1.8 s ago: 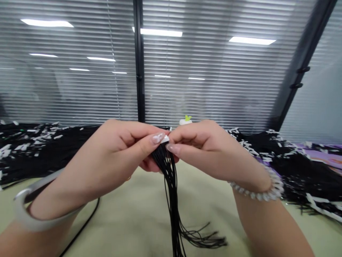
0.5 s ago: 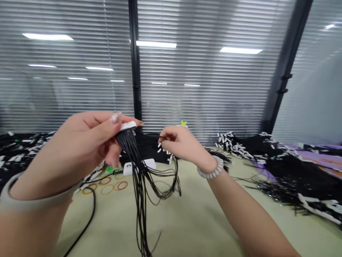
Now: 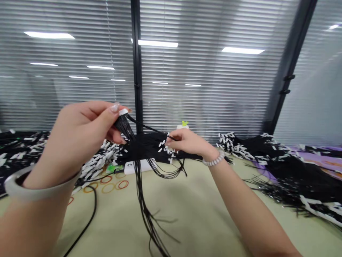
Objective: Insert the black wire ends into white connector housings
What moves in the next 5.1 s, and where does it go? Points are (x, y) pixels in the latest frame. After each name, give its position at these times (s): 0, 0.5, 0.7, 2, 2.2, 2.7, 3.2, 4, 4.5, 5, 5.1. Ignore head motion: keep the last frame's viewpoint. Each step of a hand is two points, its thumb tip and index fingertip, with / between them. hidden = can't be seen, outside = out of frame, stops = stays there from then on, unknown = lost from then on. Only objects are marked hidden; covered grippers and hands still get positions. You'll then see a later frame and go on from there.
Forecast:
black wire harness with white connectors: (137, 161) (156, 172) (159, 175) (160, 182) (160, 184) (160, 184) (158, 184) (135, 156) (128, 153) (127, 146) (135, 144)
left hand: (123, 112)/(129, 112) (146, 129)/(148, 132) (151, 133)/(154, 138) (150, 141)/(146, 157) (151, 142)/(143, 160) (150, 141)/(138, 160) (149, 138)/(142, 157) (119, 132)/(108, 170) unknown
right hand: (169, 146)/(172, 148) (169, 160)/(156, 146) (150, 143)/(155, 148) (147, 161)/(144, 157) (149, 162)/(146, 161) (151, 161)/(160, 164) (148, 160)/(144, 161) (147, 153)/(144, 158) (148, 158)/(152, 166) (157, 137)/(148, 145) (154, 149)/(152, 156)

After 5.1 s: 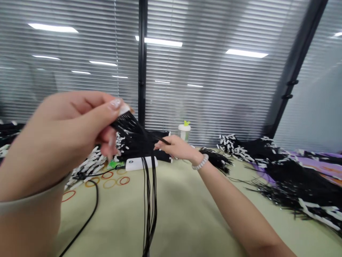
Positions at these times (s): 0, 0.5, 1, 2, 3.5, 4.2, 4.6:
black wire harness with white connectors: (142, 141) (141, 167) (146, 179) (151, 157) (202, 240) (195, 242) (188, 229)
left hand: (127, 113)/(129, 117) (133, 121)/(132, 128) (132, 126)/(130, 134) (142, 129)/(135, 133) (169, 191)/(170, 201) (169, 191)/(168, 206) (163, 188)/(163, 205)
right hand: (159, 147)/(156, 154) (161, 158)/(163, 159) (163, 228)/(161, 233) (199, 132)/(190, 128) (183, 176)/(182, 181) (180, 191)/(176, 186) (187, 203)/(205, 207)

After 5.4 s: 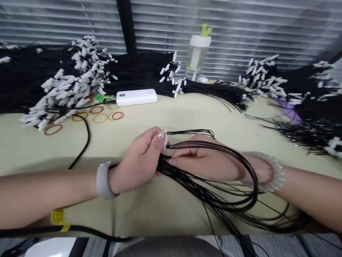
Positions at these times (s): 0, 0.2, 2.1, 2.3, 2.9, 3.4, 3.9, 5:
left hand: (165, 133)/(163, 150) (164, 133)/(164, 150) (166, 129)/(164, 144) (165, 129)/(164, 145) (168, 134)/(165, 153) (170, 138)/(169, 158) (171, 135)/(169, 155) (168, 131)/(168, 148)

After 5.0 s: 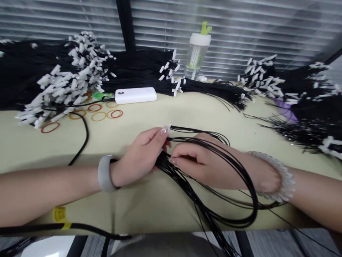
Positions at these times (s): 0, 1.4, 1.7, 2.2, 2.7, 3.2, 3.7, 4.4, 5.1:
black wire harness with white connectors: (190, 186) (192, 179) (190, 180) (190, 182) stops
left hand: (169, 129)/(168, 146) (168, 129)/(167, 147) (166, 130)/(167, 144) (166, 130)/(166, 146) (166, 131)/(166, 146) (166, 130)/(167, 147) (171, 135)/(170, 153) (171, 132)/(168, 152) (170, 133)/(168, 151)

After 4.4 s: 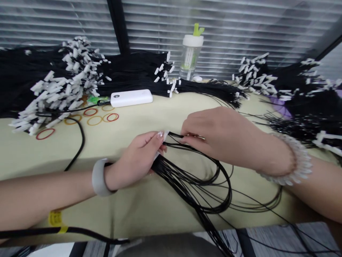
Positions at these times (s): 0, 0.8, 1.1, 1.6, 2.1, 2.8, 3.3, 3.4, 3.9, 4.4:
black wire harness with white connectors: (186, 186) (186, 185) (191, 188) (197, 193) (190, 194) (197, 203) (196, 204) (196, 203) (196, 205) (195, 209)
left hand: (166, 134)/(164, 153) (165, 134)/(164, 152) (164, 135)/(163, 154) (170, 143)/(169, 162) (160, 146)/(163, 165) (168, 157)/(164, 172) (169, 158)/(165, 175) (169, 157)/(166, 174) (173, 159)/(168, 176) (177, 161)/(169, 181)

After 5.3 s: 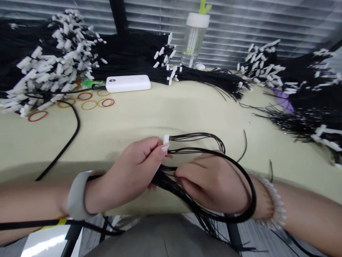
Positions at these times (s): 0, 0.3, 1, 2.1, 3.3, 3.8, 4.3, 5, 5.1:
left hand: (168, 146)/(158, 164) (164, 140)/(163, 158) (164, 141)/(161, 162) (169, 146)/(163, 169) (171, 151)/(164, 171) (169, 151)/(163, 171) (165, 140)/(160, 159) (168, 141)/(164, 159) (167, 141)/(165, 160)
right hand: (185, 178)/(183, 182) (209, 143)/(206, 143) (195, 150)/(194, 151) (192, 156)/(192, 158) (190, 157)/(197, 163) (189, 158)/(191, 161) (196, 160)/(216, 147) (176, 180)/(195, 190) (176, 180)/(195, 190)

